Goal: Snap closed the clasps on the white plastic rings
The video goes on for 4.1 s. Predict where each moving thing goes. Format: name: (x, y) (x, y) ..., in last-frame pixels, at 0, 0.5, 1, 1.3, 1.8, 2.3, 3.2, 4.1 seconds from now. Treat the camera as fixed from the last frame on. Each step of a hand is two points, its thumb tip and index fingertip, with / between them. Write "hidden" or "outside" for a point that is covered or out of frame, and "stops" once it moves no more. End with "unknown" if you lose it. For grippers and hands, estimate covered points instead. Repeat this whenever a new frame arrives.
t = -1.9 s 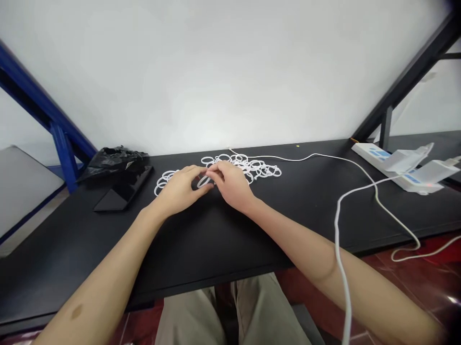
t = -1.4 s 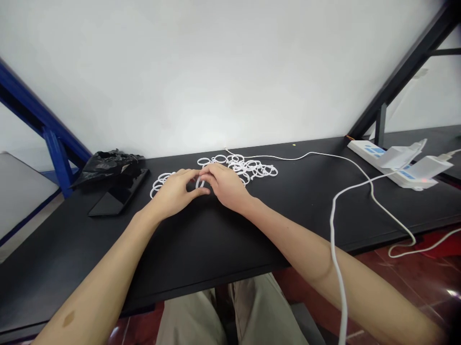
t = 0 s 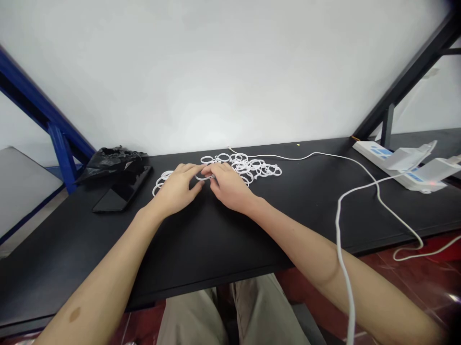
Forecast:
left hand: (202, 181)/(208, 169) (208, 184)/(206, 177) (211, 185)/(211, 174) (212, 186)/(210, 180) (210, 187)/(210, 184) (183, 173)/(173, 166) (193, 173)/(189, 162) (210, 186)/(211, 172)
right hand: (214, 179)/(201, 176) (214, 180)/(198, 175) (204, 175)/(205, 176) (203, 177)/(206, 180) (203, 179)/(207, 183) (215, 176)/(218, 170) (219, 172)/(218, 172) (209, 175)/(205, 177)

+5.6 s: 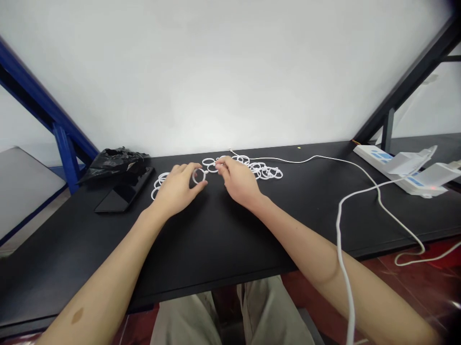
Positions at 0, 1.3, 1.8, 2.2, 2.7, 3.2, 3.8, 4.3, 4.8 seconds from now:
white plastic ring: (212, 168) (212, 168) (212, 168) (212, 168) (212, 168) (212, 168) (212, 168) (208, 180) (212, 174)
left hand: (206, 180)/(202, 168) (203, 179)/(204, 166) (205, 186)/(210, 187) (211, 182)/(212, 188) (214, 184)/(213, 189) (191, 175)/(188, 180) (198, 178)/(195, 180) (209, 186)/(210, 181) (204, 177)/(209, 179)
right hand: (220, 165)/(216, 167) (218, 174)/(217, 173) (216, 175)/(210, 178) (213, 173)/(210, 176) (216, 170)/(212, 177) (231, 157)/(230, 155) (213, 181)/(213, 170) (215, 181)/(211, 184) (217, 164)/(212, 166)

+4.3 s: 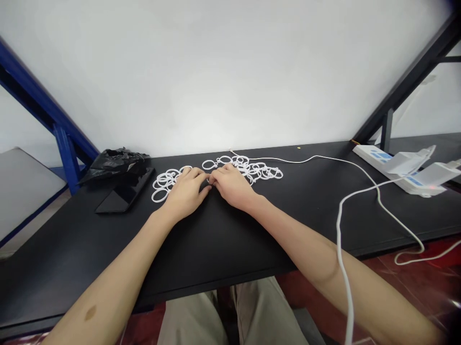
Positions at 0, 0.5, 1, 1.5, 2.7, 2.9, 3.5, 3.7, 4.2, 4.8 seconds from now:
white plastic ring: (209, 165) (209, 165) (209, 165) (209, 165) (207, 172) (204, 180) (208, 175) stops
left hand: (209, 186)/(211, 182) (205, 177)/(210, 180) (217, 181)/(217, 184) (217, 182)/(215, 188) (196, 179)/(194, 176) (204, 181)/(210, 177) (208, 176)/(211, 176) (213, 179)/(213, 185) (209, 177)/(208, 187) (210, 178)/(206, 188)
right hand: (215, 181)/(211, 184) (217, 164)/(212, 167) (216, 164)/(216, 172) (216, 167)/(215, 174) (216, 176)/(211, 176) (212, 184)/(211, 185) (213, 176)/(208, 176) (215, 173)/(210, 170) (212, 170)/(209, 173) (213, 171)/(212, 176)

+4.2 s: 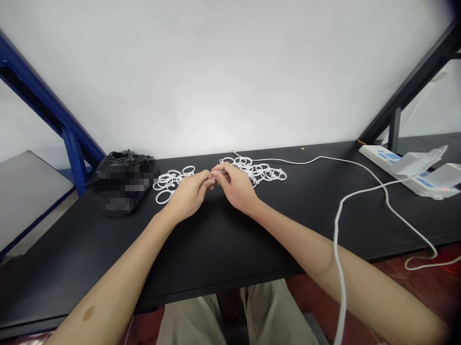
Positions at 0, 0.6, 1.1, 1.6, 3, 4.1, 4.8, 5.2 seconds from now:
white plastic ring: (214, 175) (214, 178) (214, 177) (171, 159) hidden hidden hidden hidden
white plastic ring: hidden hidden hidden hidden (221, 184) (211, 183) (199, 174) hidden
left hand: (212, 179)/(210, 189) (213, 180)/(209, 190) (213, 181)/(208, 191) (178, 161)/(179, 166) (216, 184)/(214, 187) (218, 188)/(217, 177) (204, 179)/(201, 167) (189, 178)/(184, 167)
right hand: (215, 172)/(212, 175) (216, 173)/(215, 178) (217, 173)/(216, 178) (233, 158)/(229, 161) (228, 177)/(221, 170) (216, 175)/(213, 179) (230, 168)/(232, 163) (247, 173)/(246, 167)

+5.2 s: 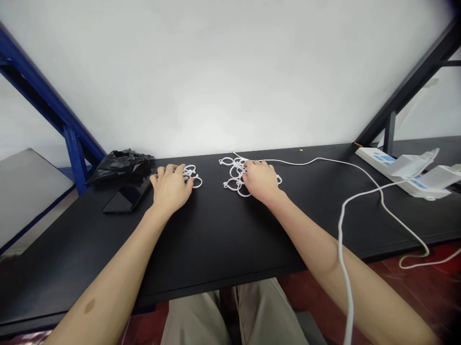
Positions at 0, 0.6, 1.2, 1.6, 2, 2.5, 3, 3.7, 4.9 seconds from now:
white plastic ring: hidden (233, 171) (210, 182) (211, 184) (212, 184) (198, 176) hidden hidden hidden
white plastic ring: hidden hidden hidden hidden hidden hidden (224, 187) (216, 183) (208, 187)
left hand: (190, 177)/(185, 166) (217, 182)/(216, 172) (214, 188)/(218, 175) (213, 190)/(221, 172) (220, 188)/(219, 179) (203, 178)/(201, 165) (199, 180)/(202, 168) (221, 191)/(218, 184) (217, 189)/(216, 184)
right hand: (247, 173)/(246, 167) (233, 167)/(229, 160) (217, 179)/(214, 171) (213, 179)/(208, 182) (214, 179)/(211, 184) (225, 170)/(219, 166) (223, 187)/(220, 187) (218, 174)/(213, 175) (208, 186)/(210, 188)

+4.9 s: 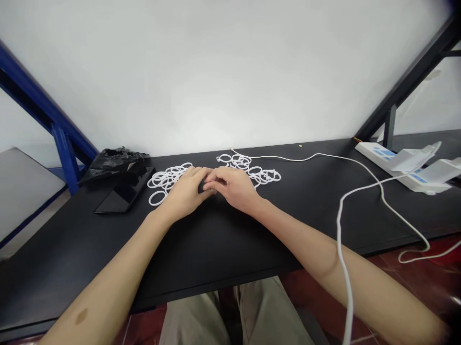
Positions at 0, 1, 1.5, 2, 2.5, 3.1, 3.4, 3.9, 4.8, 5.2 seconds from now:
white plastic ring: hidden (228, 170) (217, 169) (205, 177) (206, 180) (207, 181) (199, 174) hidden hidden hidden
left hand: (214, 187)/(214, 182) (195, 177)/(186, 165) (196, 173)/(187, 162) (199, 170)/(204, 167) (211, 180)/(215, 170) (218, 184)/(214, 174) (207, 177)/(202, 167) (193, 173)/(188, 164) (212, 182)/(214, 173) (216, 188)/(213, 180)
right hand: (205, 184)/(206, 186) (228, 177)/(232, 171) (222, 174)/(219, 174) (208, 177)/(208, 170) (210, 172)/(212, 176) (208, 174)/(212, 180) (222, 169)/(228, 164) (220, 176)/(226, 176) (206, 177)/(209, 179) (204, 178)/(206, 182)

